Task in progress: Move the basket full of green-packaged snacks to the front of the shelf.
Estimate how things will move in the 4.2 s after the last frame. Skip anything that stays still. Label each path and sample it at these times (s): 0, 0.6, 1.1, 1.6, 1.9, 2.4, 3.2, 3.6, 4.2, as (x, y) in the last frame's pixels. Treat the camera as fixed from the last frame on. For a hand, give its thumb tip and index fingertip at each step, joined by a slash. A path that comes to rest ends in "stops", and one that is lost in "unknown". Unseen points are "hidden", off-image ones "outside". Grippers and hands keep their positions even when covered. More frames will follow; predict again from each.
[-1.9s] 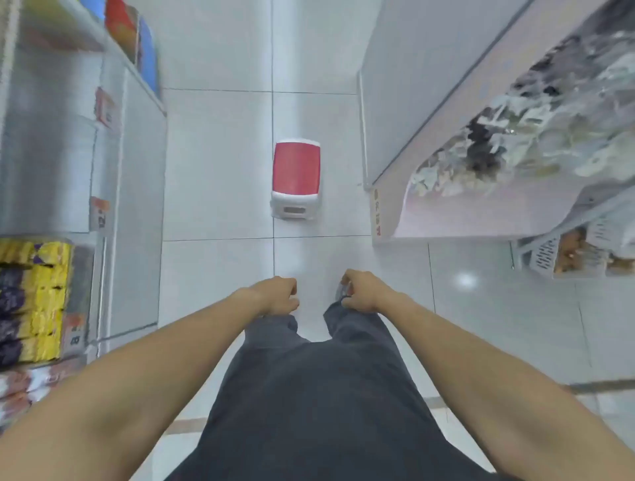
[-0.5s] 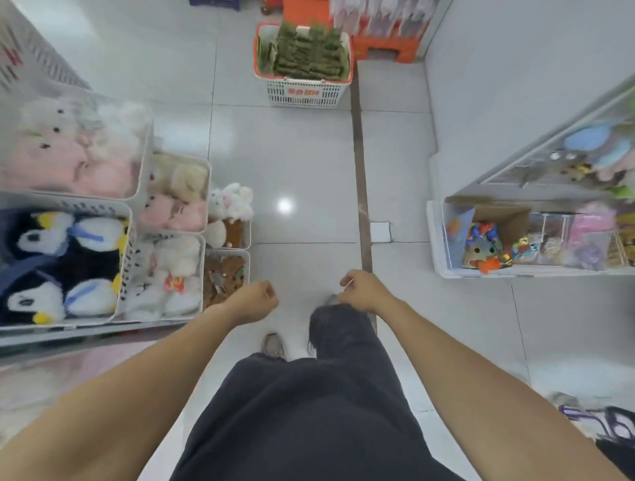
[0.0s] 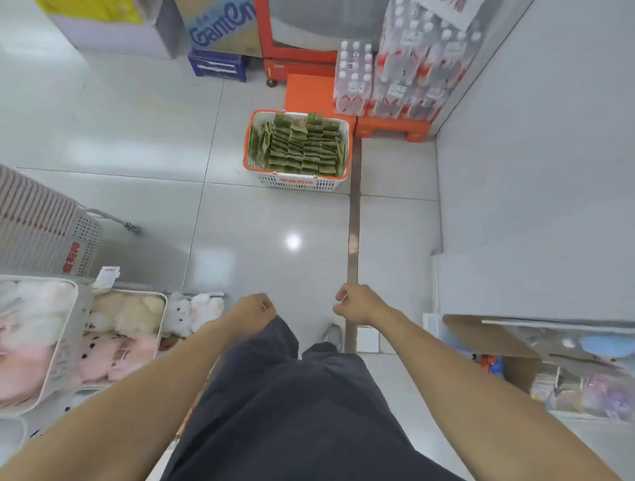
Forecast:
white shopping basket with orange handles: (299, 149) (299, 149) (299, 148) (298, 134) (296, 131) (287, 141) (285, 303) (289, 472) outside
left hand: (271, 310)/(271, 314) (277, 115)/(274, 122) (254, 138)/(239, 141) (270, 117)/(272, 122) (274, 116)/(277, 122) (256, 130)/(263, 133) (297, 348)/(297, 340) outside outside
right hand: (337, 306)/(338, 299) (345, 114)/(346, 122) (342, 141)/(353, 142) (333, 128)/(331, 125) (321, 112)/(318, 118) (310, 97)/(311, 108) (237, 273)/(254, 270) outside outside

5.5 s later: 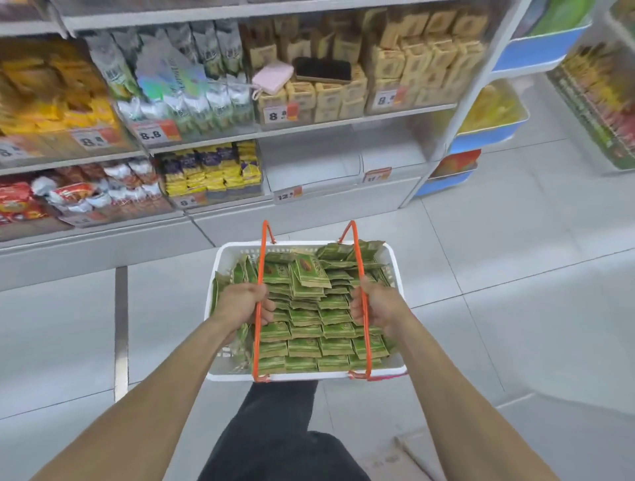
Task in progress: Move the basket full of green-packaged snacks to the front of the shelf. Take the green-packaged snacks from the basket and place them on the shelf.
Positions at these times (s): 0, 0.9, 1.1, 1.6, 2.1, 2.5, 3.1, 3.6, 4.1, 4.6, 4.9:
white shopping basket with orange handles: (306, 311) (369, 246) (372, 248) (364, 254) (361, 260) stops
bunch of green sunflower seed packets: hidden hidden hidden hidden (353, 234) (353, 234) (353, 241) (354, 245) (360, 250) (364, 240) (374, 218)
left hand: (262, 290)/(267, 294) (351, 229)/(354, 232) (357, 234)/(358, 236) (341, 246)/(346, 251) (333, 237)/(327, 239) (341, 233)/(338, 236) (346, 249)/(331, 241) (346, 250)/(340, 248) (357, 256)/(348, 248) (358, 250)/(355, 243) (361, 231)/(362, 218)
right hand: (361, 279)/(353, 297) (411, 212)/(409, 223) (406, 216)/(405, 227) (400, 233)/(397, 238) (396, 225)/(395, 223) (373, 226)/(367, 222) (362, 237)/(365, 233) (363, 258)/(357, 228) (360, 257)/(365, 241) (370, 243)/(373, 229) (388, 217)/(385, 209)

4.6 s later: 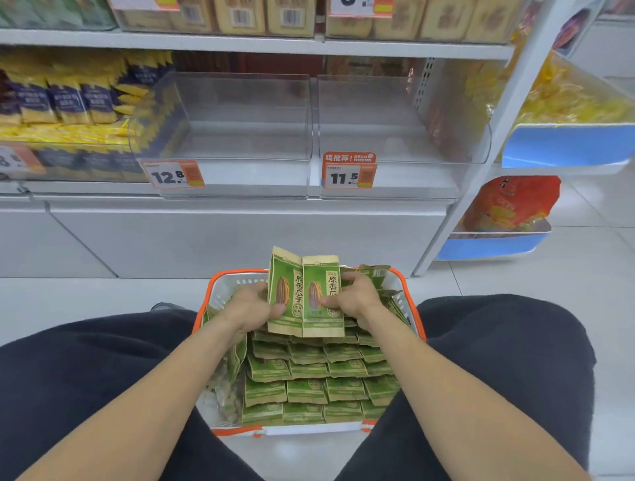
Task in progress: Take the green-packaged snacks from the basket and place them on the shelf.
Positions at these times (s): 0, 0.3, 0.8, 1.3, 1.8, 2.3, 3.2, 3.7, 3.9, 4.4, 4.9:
bunch of green sunflower seed packets: (306, 295) (313, 234) (307, 186) (313, 184) (282, 166) (221, 106) (193, 101) stops
left hand: (284, 312)/(285, 296) (281, 260)/(291, 234) (274, 210)/(279, 187) (293, 181)/(303, 183) (276, 166)/(273, 157) (200, 141)/(189, 133) (193, 164)/(193, 158) (195, 131)/(187, 132) (218, 187)/(216, 189) (262, 302)/(259, 294) (274, 310)/(265, 287)
right hand: (319, 305)/(338, 281) (347, 239)/(347, 225) (333, 200)/(340, 184) (328, 194)/(334, 177) (290, 167)/(304, 144) (218, 113)/(229, 109) (203, 110)/(215, 107) (211, 103)/(215, 94) (232, 163)/(232, 154) (281, 292)/(287, 285) (286, 306)/(305, 287)

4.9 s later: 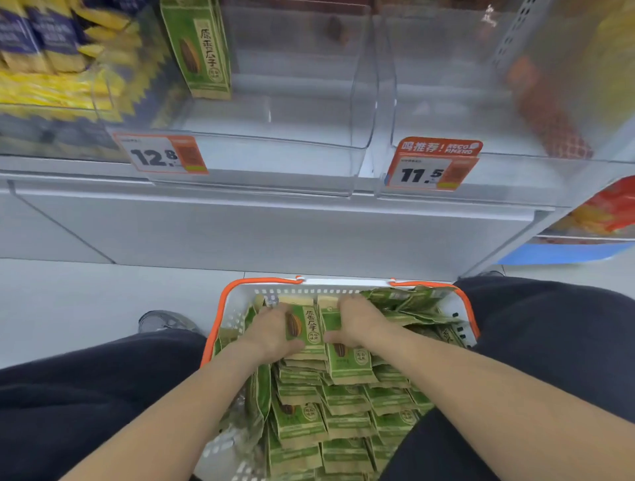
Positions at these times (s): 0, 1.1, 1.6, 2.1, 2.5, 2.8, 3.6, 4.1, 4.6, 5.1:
bunch of green sunflower seed packets: (325, 335) (295, 277) (301, 238) (299, 232) (283, 174) (223, 38) (205, 71) (200, 59) (204, 70) (197, 56)
left hand: (305, 342)/(292, 305) (275, 290)/(285, 251) (271, 242)/(293, 202) (294, 208)/(302, 193) (257, 171)/(262, 129) (175, 114)/(157, 72) (173, 143)/(162, 129) (170, 138)/(162, 126) (169, 136)/(161, 124) (166, 137)/(155, 121)
right hand: (321, 337)/(342, 307) (301, 239)/(311, 229) (327, 178)/(333, 177) (312, 176)/(327, 156) (267, 199)/(288, 123) (211, 77)/outside (200, 69)/(225, 45) (190, 79)/(215, 42) (195, 79)/(218, 47) (211, 49)/(214, 34)

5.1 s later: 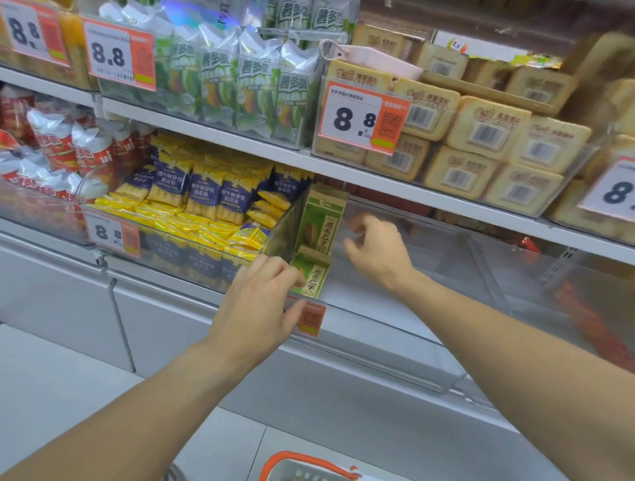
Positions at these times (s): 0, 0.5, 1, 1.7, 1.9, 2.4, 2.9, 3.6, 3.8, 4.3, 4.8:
bunch of green sunflower seed packets: outside outside outside outside outside (394, 441) (411, 415) (413, 311) (392, 242) (328, 221) (318, 233)
left hand: (304, 303)/(301, 288) (361, 463)/(350, 456) outside outside outside (387, 468)/(395, 405) (427, 428)/(410, 382) (404, 306)/(386, 268) (335, 280)/(334, 263) (298, 289)/(298, 285) (294, 290)/(293, 284)
right hand: (347, 239)/(351, 229) (415, 468)/(416, 459) outside outside outside outside/(411, 434) (413, 457)/(420, 392) (408, 330)/(421, 298) (384, 264)/(409, 236) (326, 230)/(347, 215) (313, 244)/(326, 231)

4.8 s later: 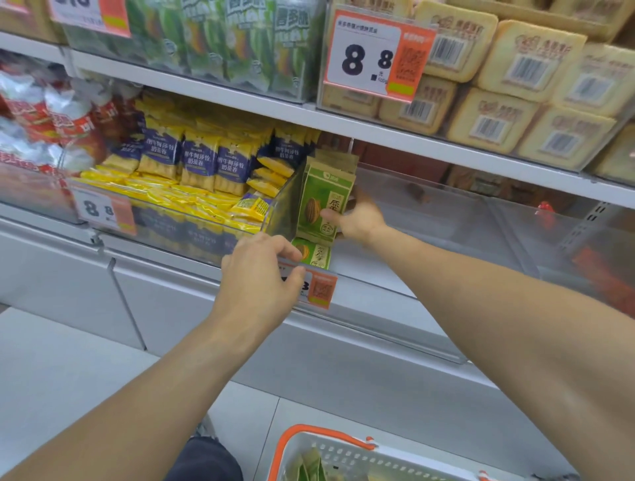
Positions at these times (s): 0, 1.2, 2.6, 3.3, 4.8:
bunch of green sunflower seed packets: hidden hidden outside outside (477, 317)
left hand: (303, 262)/(302, 257) (315, 269)/(310, 259) outside outside (455, 303)/(452, 287)
right hand: (320, 213)/(334, 199) (358, 212)/(368, 207) outside outside (465, 352)/(482, 294)

